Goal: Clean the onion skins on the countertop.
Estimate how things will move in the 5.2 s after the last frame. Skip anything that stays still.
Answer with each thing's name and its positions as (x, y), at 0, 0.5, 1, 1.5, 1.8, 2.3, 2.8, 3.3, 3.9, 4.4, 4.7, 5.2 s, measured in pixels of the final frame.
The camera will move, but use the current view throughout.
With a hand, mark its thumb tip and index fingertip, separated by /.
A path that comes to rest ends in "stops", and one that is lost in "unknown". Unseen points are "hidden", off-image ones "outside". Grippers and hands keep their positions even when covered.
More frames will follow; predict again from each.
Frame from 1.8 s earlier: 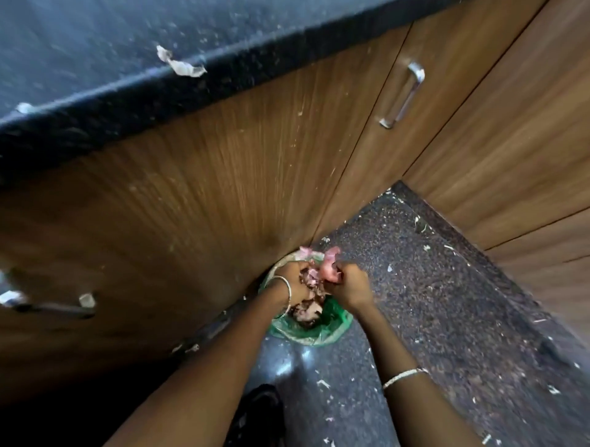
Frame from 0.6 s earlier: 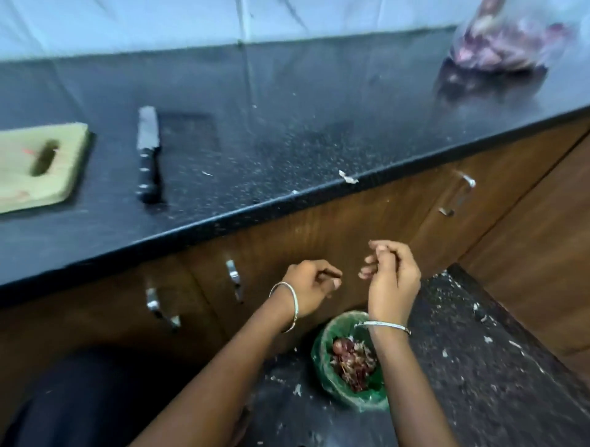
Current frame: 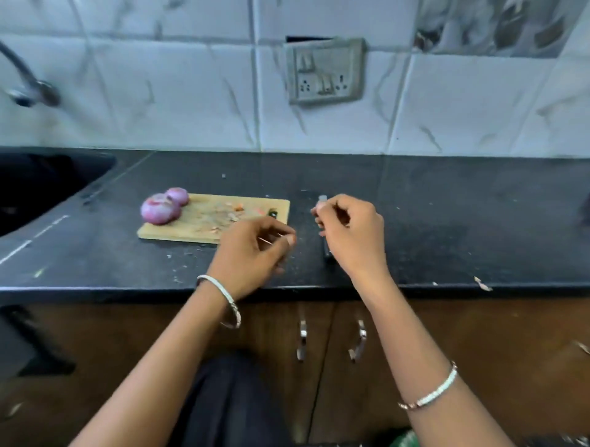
small onion skin scraps: (228, 216) (228, 223) (204, 224) (220, 221) (217, 221) (226, 222) (211, 227) (202, 238) (199, 249) (199, 249) (223, 251) (198, 253)
left hand: (290, 239)/(292, 236) (215, 241)/(187, 215) (211, 243)/(195, 221) (218, 243)/(201, 223) (211, 244)/(199, 222) (207, 235)/(196, 217) (183, 237)/(182, 223) (173, 241)/(172, 230) (171, 244)/(168, 230) (181, 213)/(189, 214) (207, 232)/(214, 235) (151, 215)/(166, 218)
right hand: (323, 200)/(313, 212) (234, 203)/(248, 192) (210, 209)/(204, 211) (223, 208)/(232, 212) (210, 199)/(219, 216) (240, 198)/(240, 195) (203, 186)/(210, 207) (190, 209)/(200, 227) (210, 196)/(206, 213) (213, 204)/(218, 227) (219, 219)/(224, 212) (193, 239)/(202, 224)

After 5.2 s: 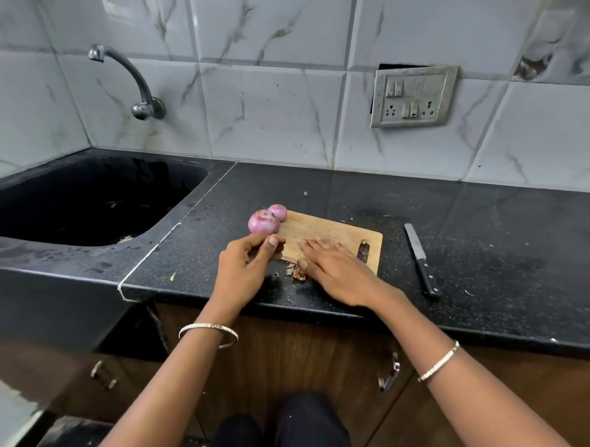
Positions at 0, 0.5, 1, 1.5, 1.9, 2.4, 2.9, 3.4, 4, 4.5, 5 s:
small onion skin scraps: (298, 272) (297, 272) (304, 271) (307, 275) (296, 280) (293, 300) (298, 304) (296, 339) (306, 341) (303, 343) (304, 319)
wooden cutting board: (315, 241) (315, 241) (315, 241) (315, 241) (315, 241) (315, 241) (315, 241) (315, 241) (315, 241) (315, 241) (300, 238)
left hand: (275, 238)/(284, 240) (247, 265)/(269, 270) (275, 310)/(298, 309) (291, 328)/(321, 343) (293, 328)/(326, 339) (289, 327)/(324, 339) (297, 325)/(334, 342) (299, 327)/(336, 339) (310, 329)/(346, 339) (308, 328)/(343, 341) (314, 299)/(352, 298)
right hand: (302, 261)/(302, 245) (305, 273)/(299, 253) (302, 250)/(300, 239) (329, 258)/(317, 262) (301, 264)/(293, 270) (297, 280)/(283, 292) (286, 287)/(273, 286) (314, 254)/(320, 274) (322, 262)/(316, 265) (307, 290)/(297, 286) (366, 260)/(357, 262)

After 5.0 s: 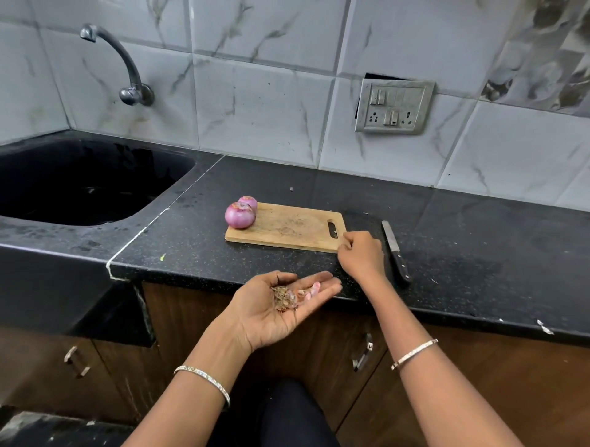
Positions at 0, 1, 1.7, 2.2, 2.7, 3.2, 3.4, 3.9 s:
small onion skin scraps: (290, 297) (276, 276) (283, 279) (279, 280) (291, 323) (310, 325) (313, 325) (308, 335)
wooden cutting board: (287, 228) (273, 223) (259, 227) stops
left hand: (301, 278)/(335, 278) (289, 258)/(318, 257) (294, 261)/(324, 261) (291, 262)/(319, 263) (303, 307)/(331, 314) (315, 309)/(343, 314) (317, 310)/(343, 318) (321, 318)/(344, 322)
right hand: (347, 249)/(339, 251) (314, 244)/(320, 229) (342, 216)/(337, 209) (336, 234)/(328, 226) (345, 256)/(334, 247) (324, 301)/(308, 280) (344, 294)/(316, 282) (337, 320)/(312, 304)

